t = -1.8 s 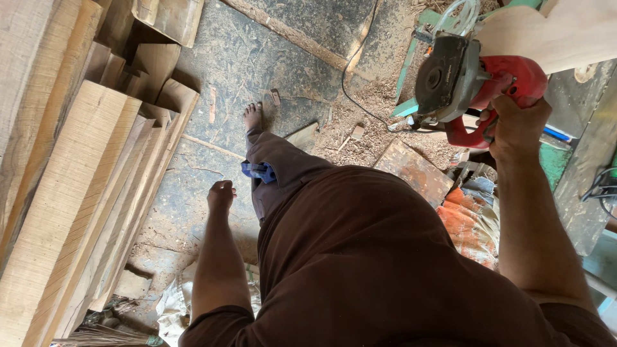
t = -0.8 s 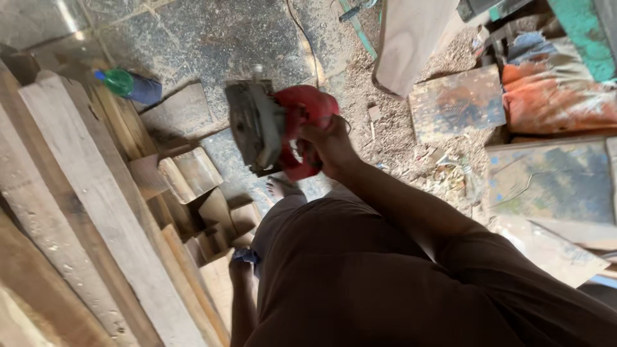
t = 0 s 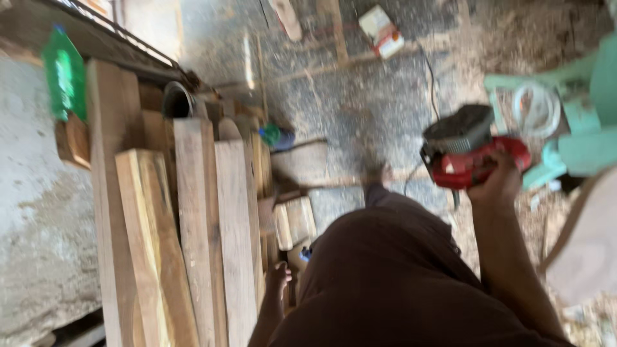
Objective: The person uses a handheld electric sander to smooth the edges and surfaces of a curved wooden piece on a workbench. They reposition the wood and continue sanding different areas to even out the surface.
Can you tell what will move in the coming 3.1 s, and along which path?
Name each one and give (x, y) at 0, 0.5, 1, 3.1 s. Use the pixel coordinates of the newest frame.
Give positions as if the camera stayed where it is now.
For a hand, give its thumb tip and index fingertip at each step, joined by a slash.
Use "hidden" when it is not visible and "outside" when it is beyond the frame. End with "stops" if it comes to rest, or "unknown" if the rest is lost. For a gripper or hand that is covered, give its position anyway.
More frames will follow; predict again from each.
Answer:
red circular saw with cord: (472, 149) (471, 106) (454, 56) (388, 6)
left hand: (289, 254)/(290, 253) (293, 140)/(292, 142) (404, 38)/(414, 30) (384, 10)/(384, 6)
right hand: (494, 147)/(498, 138) (502, 96)/(504, 96) (470, 61)/(474, 62) (394, 63)/(398, 65)

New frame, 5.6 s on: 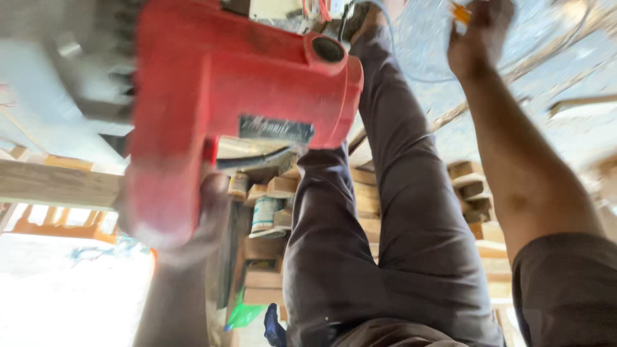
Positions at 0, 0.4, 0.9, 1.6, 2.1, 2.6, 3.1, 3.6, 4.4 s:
red circular saw with cord: (202, 92) (277, 82) (221, 324) (114, 340) outside (13, 311) (11, 308) (39, 283) (42, 288)
left hand: (224, 172)/(184, 169) (313, 156)/(253, 101) (244, 338)/(207, 311) (113, 346)/(112, 334) outside (10, 333)/(6, 316) (16, 313)/(21, 303) (35, 290)/(58, 278) (57, 293)/(56, 285)
right hand: (466, 31)/outside (352, 136)/(344, 90) (402, 242)/(380, 219) (159, 284)/(165, 266) (57, 257)/(71, 244) outside outside/(3, 251) outside/(5, 279) (18, 260)/(18, 248)

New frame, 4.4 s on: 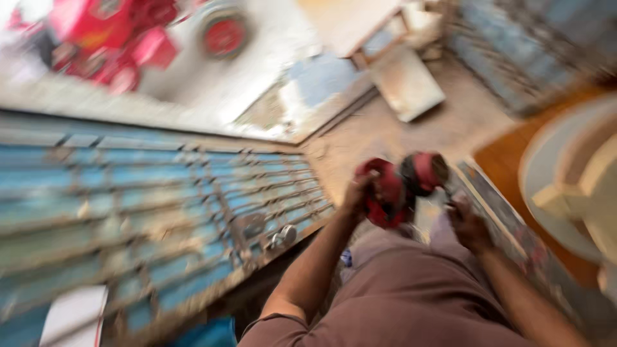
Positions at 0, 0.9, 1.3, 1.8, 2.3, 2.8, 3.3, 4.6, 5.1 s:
red circular saw with cord: (397, 185) (442, 288) (491, 321) outside outside outside outside outside hidden
left hand: (372, 172)/(377, 166) (444, 268)/(448, 266) (515, 311)/(511, 301) outside outside outside outside outside unknown
right hand: (441, 205)/(444, 197) (459, 305)/(461, 300) (444, 336)/(445, 331) outside outside outside outside unknown

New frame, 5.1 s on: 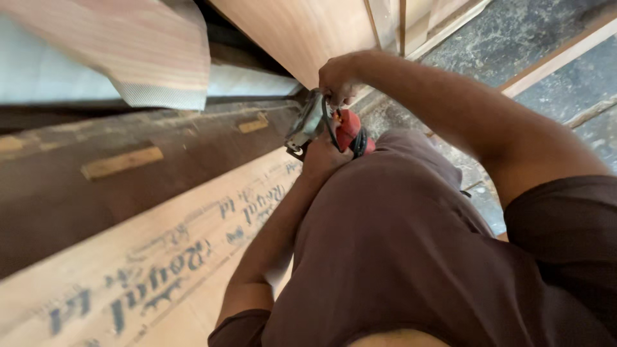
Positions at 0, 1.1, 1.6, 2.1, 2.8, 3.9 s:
red circular saw with cord: (326, 127) (384, 24) outside outside outside outside
left hand: (351, 145)/(339, 108) (425, 27)/(423, 18) outside outside outside outside
right hand: (338, 107)/(341, 102) (428, 27)/(426, 26) outside outside outside outside

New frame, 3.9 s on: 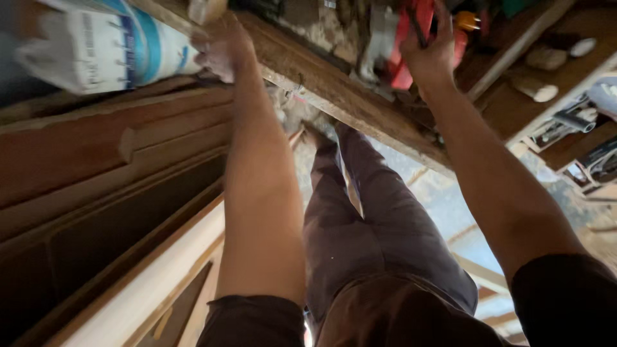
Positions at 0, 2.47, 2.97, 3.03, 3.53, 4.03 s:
red circular saw with cord: (415, 43) hidden outside stops
green power tool: hidden hidden (382, 20) (376, 27) (368, 29) (368, 29)
left hand: (223, 14)/(183, 39) (242, 41)/(200, 65) (229, 47)/(184, 67) (222, 49)/(180, 67) (183, 30)/(159, 40) (251, 51)/(220, 32)

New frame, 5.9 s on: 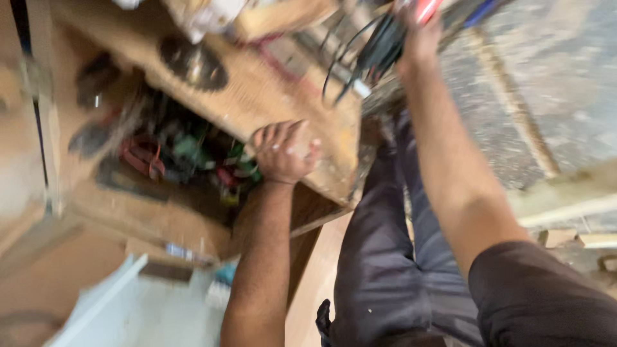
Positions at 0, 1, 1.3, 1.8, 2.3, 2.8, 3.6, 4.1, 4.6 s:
red and black disc sander: (400, 27) outside hidden hidden hidden hidden hidden hidden hidden
left hand: (315, 137)/(304, 120) outside unknown

